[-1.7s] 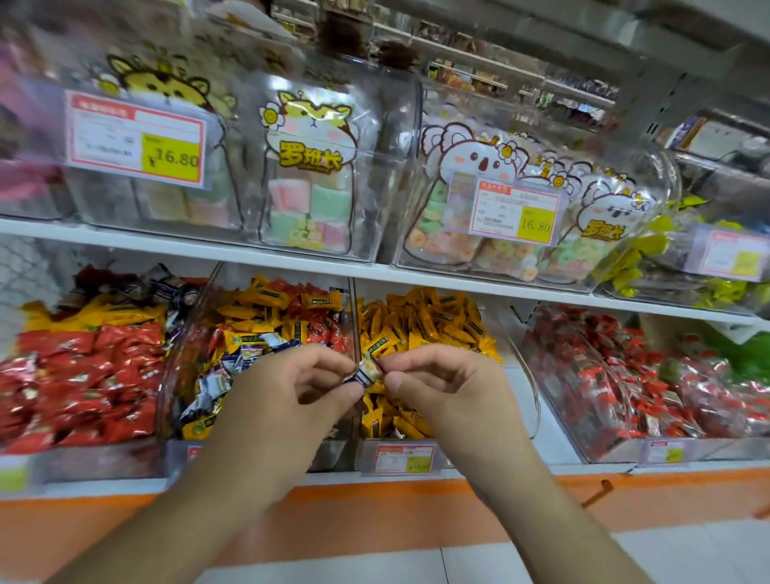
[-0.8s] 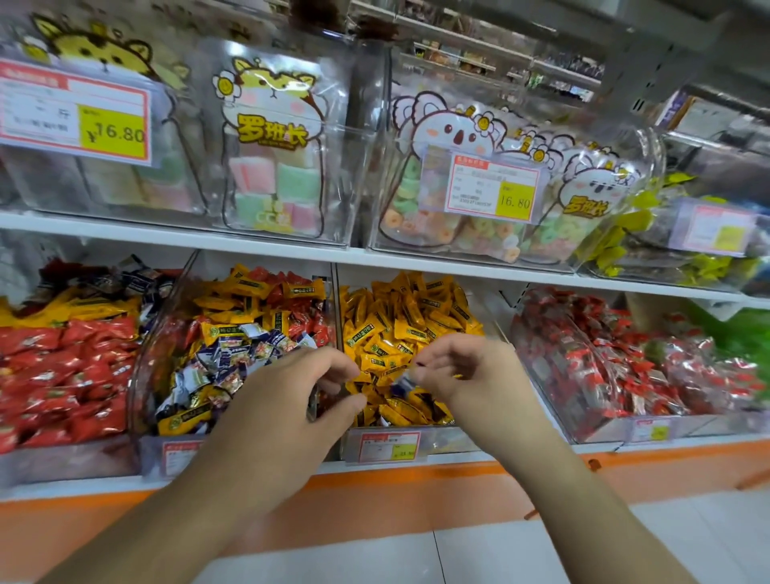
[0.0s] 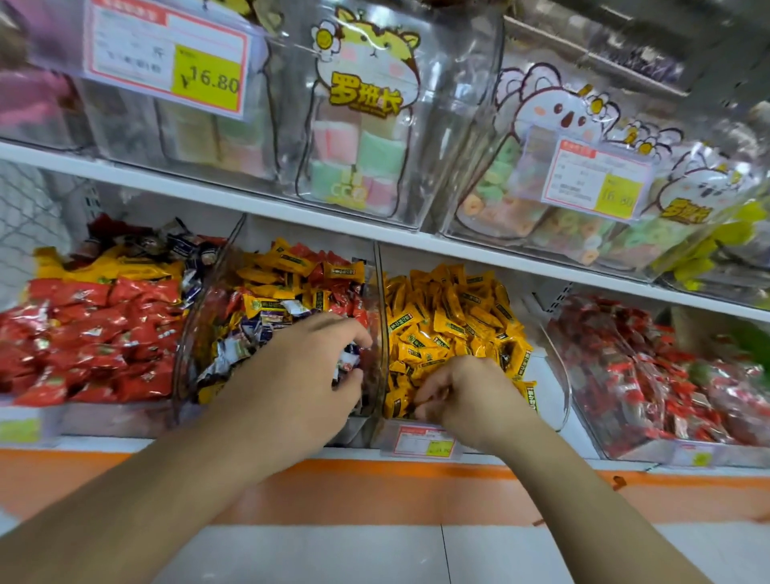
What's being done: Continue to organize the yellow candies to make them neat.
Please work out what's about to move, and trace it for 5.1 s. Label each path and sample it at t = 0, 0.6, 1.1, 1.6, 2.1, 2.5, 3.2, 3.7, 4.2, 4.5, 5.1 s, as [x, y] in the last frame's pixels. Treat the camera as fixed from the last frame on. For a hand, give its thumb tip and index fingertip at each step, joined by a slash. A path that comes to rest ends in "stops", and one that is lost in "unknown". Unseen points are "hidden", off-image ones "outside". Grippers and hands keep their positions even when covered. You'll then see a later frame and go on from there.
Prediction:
blue and white wrapped candy: hidden [412, 373] [381, 347] hidden hidden hidden hidden hidden hidden hidden hidden
blue and white wrapped candy: hidden hidden hidden hidden hidden hidden [481, 392] [408, 359] hidden hidden hidden
blue and white wrapped candy: hidden hidden hidden hidden hidden hidden hidden hidden hidden [514, 395] [497, 360]
left hand: [363, 359]/[378, 337] [382, 370]/[389, 349] [386, 357]/[382, 336] [398, 362]/[409, 307] [398, 370]/[410, 315] [399, 371]/[410, 315] [400, 374]/[415, 328] [420, 370]/[413, 334] [386, 362]/[394, 324] [401, 380]/[415, 347] [428, 389]/[435, 350]
right hand: [419, 410]/[415, 407] [422, 363]/[427, 371] [408, 343]/[400, 339] [439, 335]/[423, 325] [439, 355]/[424, 324] [517, 359]/[491, 338] [506, 386]/[490, 390] [425, 352]/[418, 359] [538, 381]/[519, 367] [506, 392]/[509, 390] [502, 353]/[508, 355]

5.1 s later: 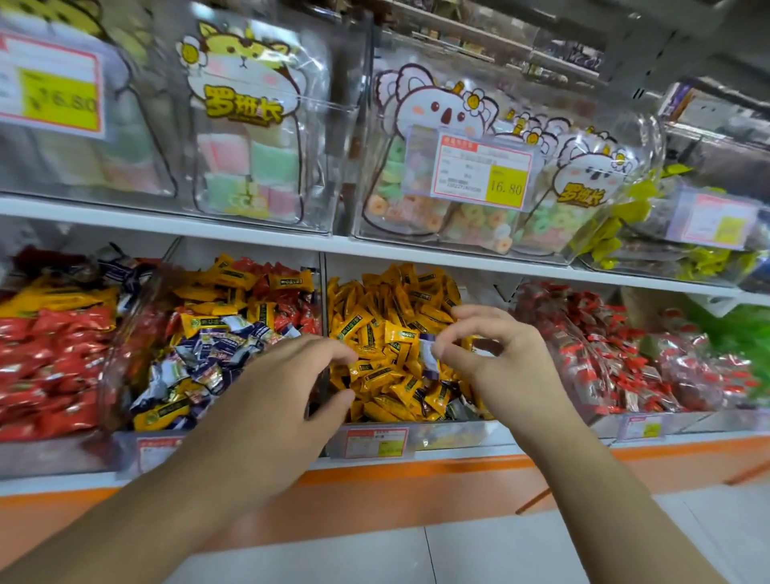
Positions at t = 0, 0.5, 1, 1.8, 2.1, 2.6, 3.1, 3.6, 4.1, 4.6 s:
blue and white wrapped candy: [430, 355] [256, 337] hidden hidden hidden hidden hidden hidden hidden hidden
blue and white wrapped candy: hidden hidden [458, 405] [457, 390] [388, 366] [199, 311] hidden hidden hidden hidden
blue and white wrapped candy: hidden hidden hidden hidden [403, 386] [273, 337] hidden hidden hidden hidden
blue and white wrapped candy: hidden hidden hidden hidden hidden hidden hidden hidden [417, 392] [425, 378]
left hand: [356, 391]/[363, 352] [276, 347]/[276, 327] [350, 398]/[359, 339] [337, 401]/[357, 380] [359, 393]/[363, 343] [189, 332]/[193, 301] [316, 377]/[333, 317] [349, 403]/[362, 349] [345, 409]/[360, 351] [344, 410]/[359, 356]
right hand: [435, 348]/[439, 349] [429, 339]/[419, 333] [454, 394]/[451, 382] [461, 385]/[466, 385] [400, 369]/[404, 365] [282, 332]/[282, 314] [438, 369]/[418, 353] [390, 363]/[390, 345] [430, 388]/[410, 379] [423, 388]/[412, 366]

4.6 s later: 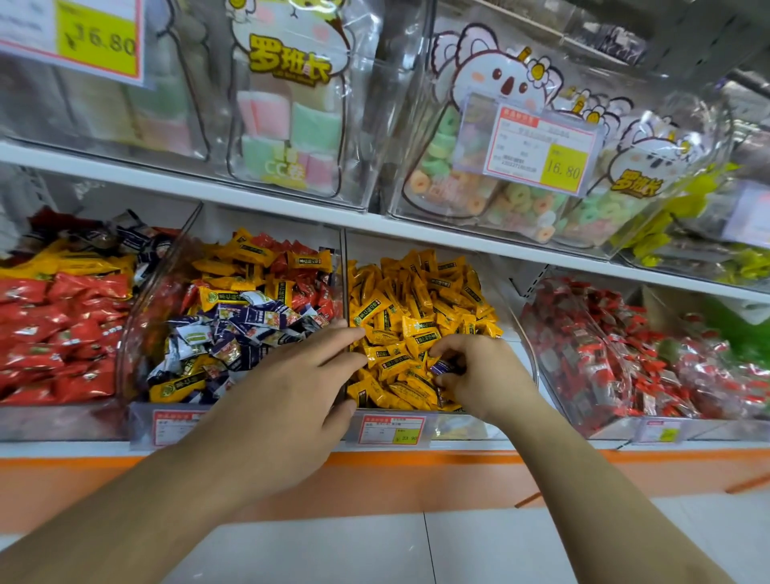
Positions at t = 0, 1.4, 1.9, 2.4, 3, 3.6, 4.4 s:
blue and white wrapped candy: hidden hidden hidden [450, 370] [284, 313] hidden hidden
left hand: [367, 394]/[384, 340] [376, 374]/[387, 312] [375, 377]/[381, 322] [374, 380]/[383, 335] [297, 325]/[303, 303] [476, 355]/[487, 323] [466, 336]/[474, 308]
right hand: [440, 378]/[430, 355] [473, 374]/[458, 360] [446, 395]/[441, 383] [454, 365]/[455, 368] [405, 342]/[400, 326] [539, 359]/[526, 335] [551, 361]/[530, 344]

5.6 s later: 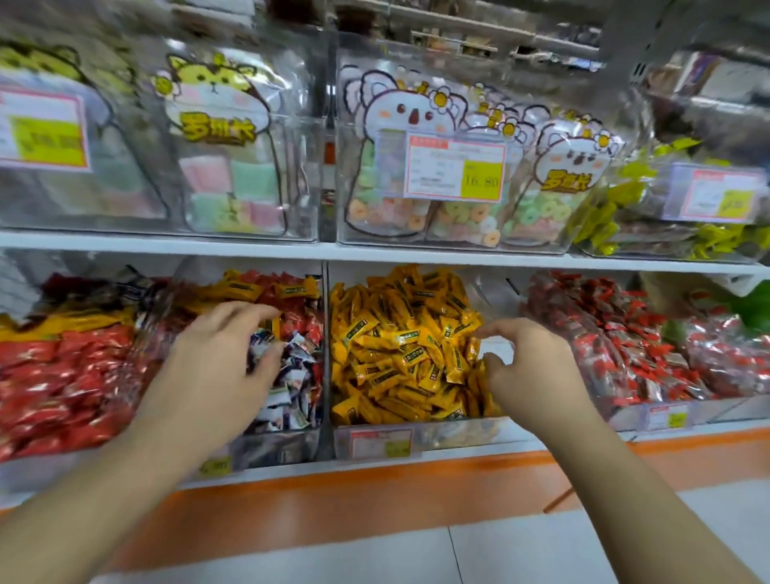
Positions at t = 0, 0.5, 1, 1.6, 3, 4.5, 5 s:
left hand: [282, 342]/[279, 309] [461, 370]/[465, 324] [453, 357]/[458, 346] [454, 356]/[468, 345] [332, 357]/[345, 328] [456, 357]/[462, 325] [477, 381]/[479, 360]
right hand: [493, 358]/[474, 337] [514, 365]/[499, 344] [515, 363]/[502, 339] [513, 364]/[499, 339] [501, 352]/[472, 313] [533, 371]/[510, 324] [529, 368]/[512, 321]

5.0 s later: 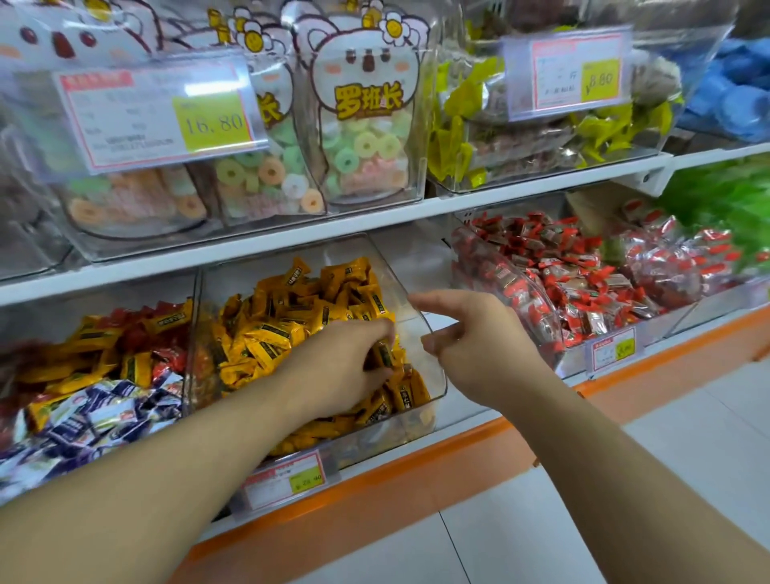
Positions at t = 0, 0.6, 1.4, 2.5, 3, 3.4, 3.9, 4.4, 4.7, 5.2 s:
blue and white wrapped candy: hidden hidden hidden hidden hidden hidden hidden [356, 408] [293, 378] hidden
left hand: [395, 369]/[393, 344] [396, 393]/[406, 349] [361, 364]/[381, 333] [376, 367]/[381, 371] [74, 360]/[81, 351] [229, 427]/[259, 396] [349, 423]/[358, 417] [357, 398]/[350, 401] [278, 368]/[278, 373] [87, 402]/[98, 351]
right hand: [442, 340]/[412, 292] [440, 337]/[409, 292] [438, 342]/[408, 293] [437, 338]/[406, 291] [338, 365]/[310, 323] [362, 379]/[317, 383] [418, 336]/[398, 323] [431, 341]/[407, 323] [408, 345]/[384, 323] [304, 387]/[282, 333]

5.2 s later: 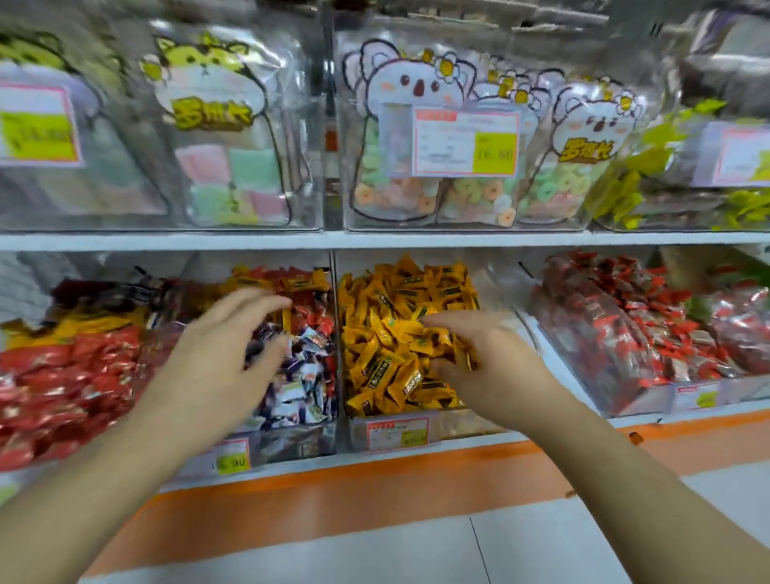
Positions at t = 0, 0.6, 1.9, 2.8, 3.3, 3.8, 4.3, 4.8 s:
left hand: [288, 333]/[292, 297] [361, 378]/[375, 340] [364, 378]/[375, 331] [367, 379]/[380, 338] [369, 381]/[380, 346] [488, 364]/[495, 321] [483, 389]/[481, 335] [476, 373]/[486, 328]
right hand: [431, 363]/[420, 315] [387, 347]/[385, 310] [401, 360]/[389, 306] [392, 357]/[415, 295] [413, 350]/[405, 295] [509, 301]/[512, 275] [514, 307]/[514, 274] [507, 316]/[512, 276]

